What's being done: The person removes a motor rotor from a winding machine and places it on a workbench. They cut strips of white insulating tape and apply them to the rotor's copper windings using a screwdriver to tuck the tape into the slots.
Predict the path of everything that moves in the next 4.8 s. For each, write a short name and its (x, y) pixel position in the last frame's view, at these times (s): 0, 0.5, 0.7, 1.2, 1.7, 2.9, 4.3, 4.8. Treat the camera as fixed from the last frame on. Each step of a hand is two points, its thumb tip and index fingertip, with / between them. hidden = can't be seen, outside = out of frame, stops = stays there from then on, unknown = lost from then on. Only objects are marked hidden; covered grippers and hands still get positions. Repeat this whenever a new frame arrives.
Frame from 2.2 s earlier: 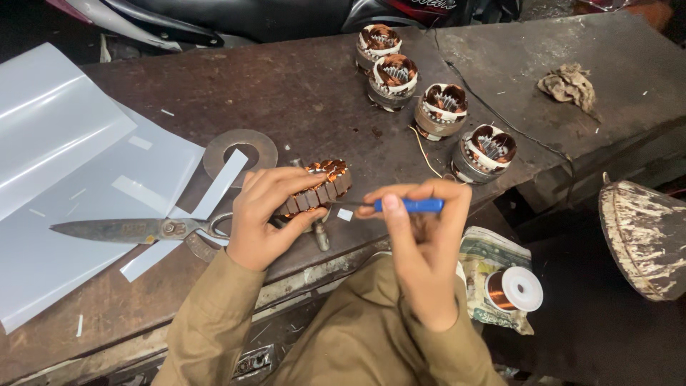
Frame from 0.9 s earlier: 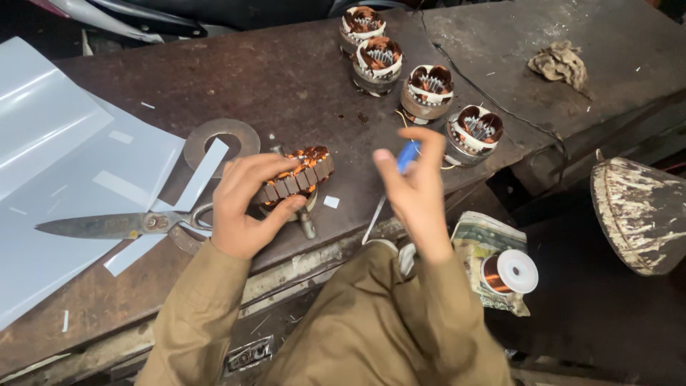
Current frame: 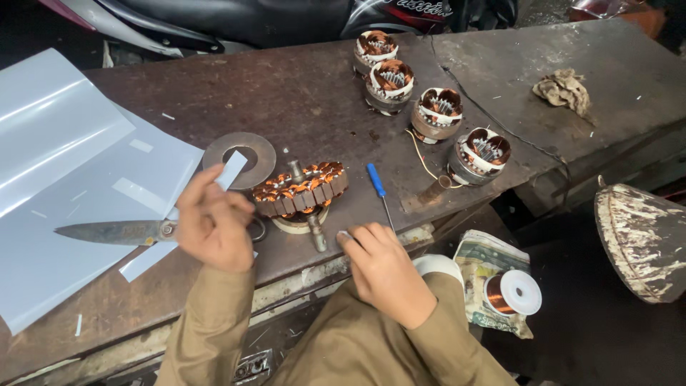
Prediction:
small white insulation piece: (344, 234) (342, 220) (329, 214) (321, 217) (315, 219) (311, 215) stops
left hand: (214, 184)/(215, 162) (241, 203)/(219, 158) (302, 220)/(294, 182) (308, 222)/(303, 189) (306, 225)/(300, 193) (307, 220)/(300, 191) (307, 232)/(305, 195) (303, 228)/(303, 193)
right hand: (354, 262)/(342, 240) (358, 232)/(355, 223) (346, 225)/(344, 217) (342, 234)/(332, 220) (339, 235)/(325, 220) (332, 249)/(314, 219) (330, 237)/(318, 220) (331, 235)/(316, 220)

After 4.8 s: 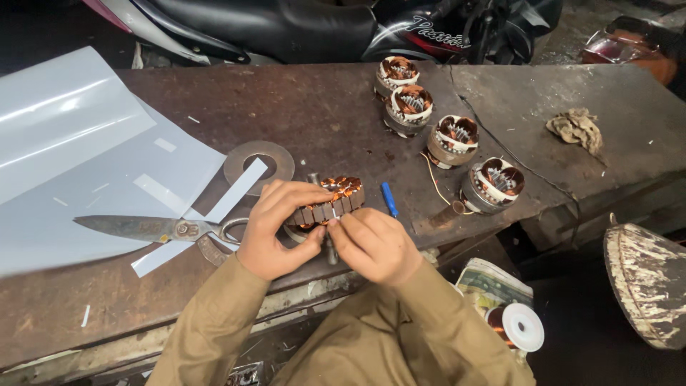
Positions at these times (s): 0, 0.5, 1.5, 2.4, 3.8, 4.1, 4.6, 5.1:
blue-handled screwdriver: (393, 213) (393, 213) (393, 213) (398, 217) (399, 240) (397, 233) (388, 233) (380, 263)
left hand: (320, 232)/(324, 199) (337, 233)/(317, 199) (332, 228)/(316, 200) (320, 230)/(314, 200) (327, 231)/(319, 202) stops
right hand: (345, 241)/(334, 225) (327, 242)/(338, 186) (324, 233)/(336, 193) (385, 210)/(404, 213) (370, 231)/(391, 211) (370, 226)/(391, 224) (360, 224)/(382, 225) (353, 238)/(372, 235)

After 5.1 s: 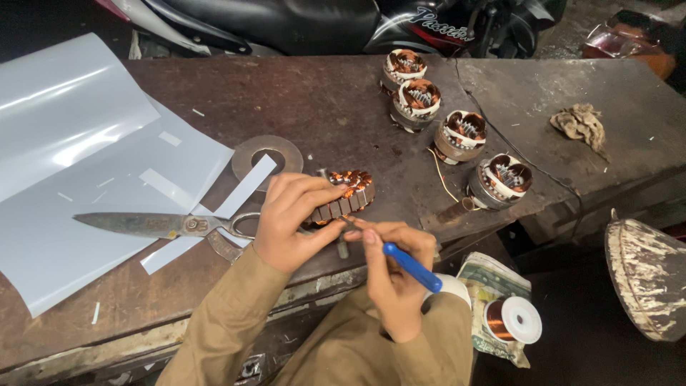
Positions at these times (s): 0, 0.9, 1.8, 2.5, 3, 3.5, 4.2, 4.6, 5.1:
copper-wound rotor with steel shaft: (331, 199) (337, 212) (341, 216) (331, 229) (289, 242) stops
blue-handled screwdriver: (394, 253) (433, 247) (411, 247) (432, 241) (407, 202) (343, 241) stops
large metal scissors: (184, 225) (184, 225) (184, 225) (184, 225) (184, 225) (197, 241) (219, 254) (262, 314) (189, 330)
long white insulation strip: (217, 218) (217, 218) (217, 218) (217, 218) (217, 218) (226, 226) (205, 245) (159, 269) (148, 257)
left hand: (341, 223)/(339, 190) (345, 225)/(338, 193) (350, 227)/(349, 196) (347, 242)/(341, 195) (211, 316)/(178, 261) (209, 318)/(196, 269) (213, 307)/(209, 282) (153, 286)/(142, 262) (128, 279)/(120, 258)
right hand: (367, 229)/(386, 226) (407, 232)/(424, 228) (382, 234)/(398, 228) (411, 222)/(428, 212) (404, 198)/(404, 186) (273, 285)/(261, 243) (263, 298)/(278, 268) (269, 361)/(288, 355) (210, 376)/(226, 368)

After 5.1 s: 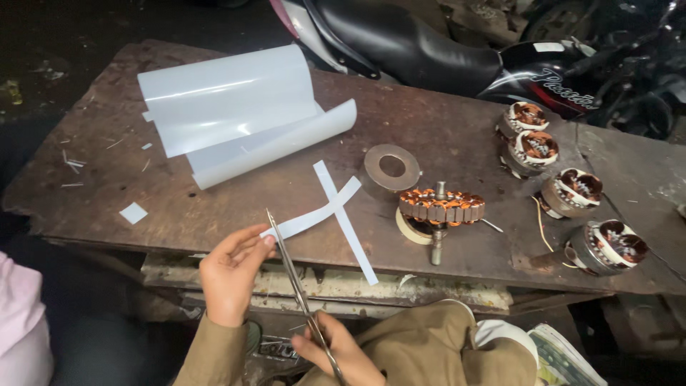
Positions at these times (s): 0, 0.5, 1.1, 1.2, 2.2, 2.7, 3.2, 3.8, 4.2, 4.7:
large metal scissors: (301, 295) (297, 288) (296, 292) (297, 294) (337, 210) (337, 203) stops
long white insulation strip: (319, 214) (315, 210) (315, 215) (315, 215) (324, 170) stops
small white insulation piece: hidden hidden hidden hidden (311, 230) (363, 249) (366, 248) (370, 249) (382, 259) (390, 281)
left hand: (269, 242)/(264, 226) (268, 240)/(263, 225) (268, 244)/(263, 228) (269, 244)/(265, 228) (306, 239)/(301, 219) (349, 252)/(357, 242) (355, 255)/(359, 246) (358, 253)/(361, 245) (362, 268)/(364, 252) (366, 287)/(364, 269)
right hand: (299, 346)/(310, 344) (282, 337)/(306, 332) (281, 340)/(305, 335) (286, 340)/(308, 336) (353, 252)/(367, 232) (370, 249)/(368, 242) (374, 251)/(374, 246) (379, 253)/(380, 246) (396, 261)/(394, 249) (422, 285)/(423, 275)

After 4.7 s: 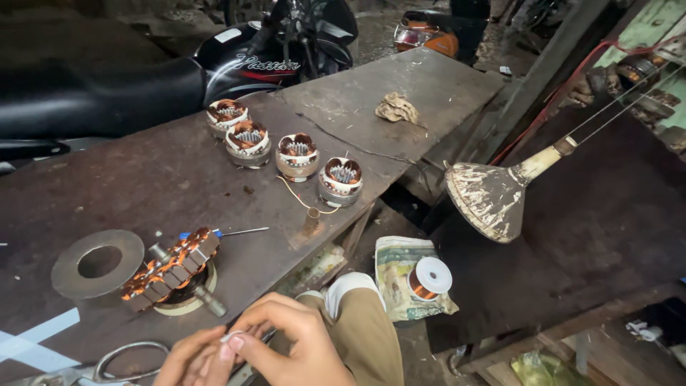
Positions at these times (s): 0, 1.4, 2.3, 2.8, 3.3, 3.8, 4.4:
copper-wound rotor with steel shaft: (171, 269) (171, 269) (171, 269) (130, 232) (129, 222) (126, 222) (121, 225)
small white insulation piece: (228, 339) (258, 328) (224, 303) (192, 247) stops
left hand: (224, 348)/(212, 332) (254, 338)/(254, 327) (212, 312)/(209, 306) (180, 263)/(163, 230) stops
right hand: (236, 342)/(234, 330) (264, 329)/(251, 317) (224, 315)/(208, 298) (215, 252)/(200, 239) (215, 260)/(203, 243) (219, 258)/(201, 246) (211, 255)/(201, 243)

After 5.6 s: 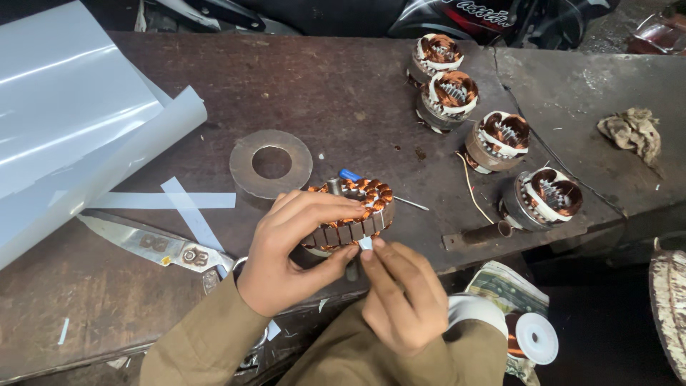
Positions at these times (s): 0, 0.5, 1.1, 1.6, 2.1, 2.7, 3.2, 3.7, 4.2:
copper-wound rotor with steel shaft: (343, 216) (343, 213) (343, 212) (342, 213) (344, 214) (347, 217) (374, 228) (395, 216) (400, 214)
small white insulation piece: (366, 243) (369, 240) (368, 240) (366, 240) (363, 240) (365, 245) (390, 247) (405, 245) (409, 246)
left hand: (349, 250)/(356, 213) (349, 249)/(356, 212) (349, 249)/(355, 210) (347, 249)/(356, 210) (349, 250)/(356, 210) (366, 256)/(353, 206) (388, 255)/(387, 215) (400, 253)/(398, 216) (404, 253)/(397, 213)
right hand: (377, 267)/(371, 249) (383, 267)/(380, 245) (385, 274)/(378, 245) (380, 273)/(377, 244) (368, 277)/(367, 244) (370, 257)/(385, 218) (385, 247)/(403, 197) (402, 233)/(417, 180) (403, 232)/(420, 177)

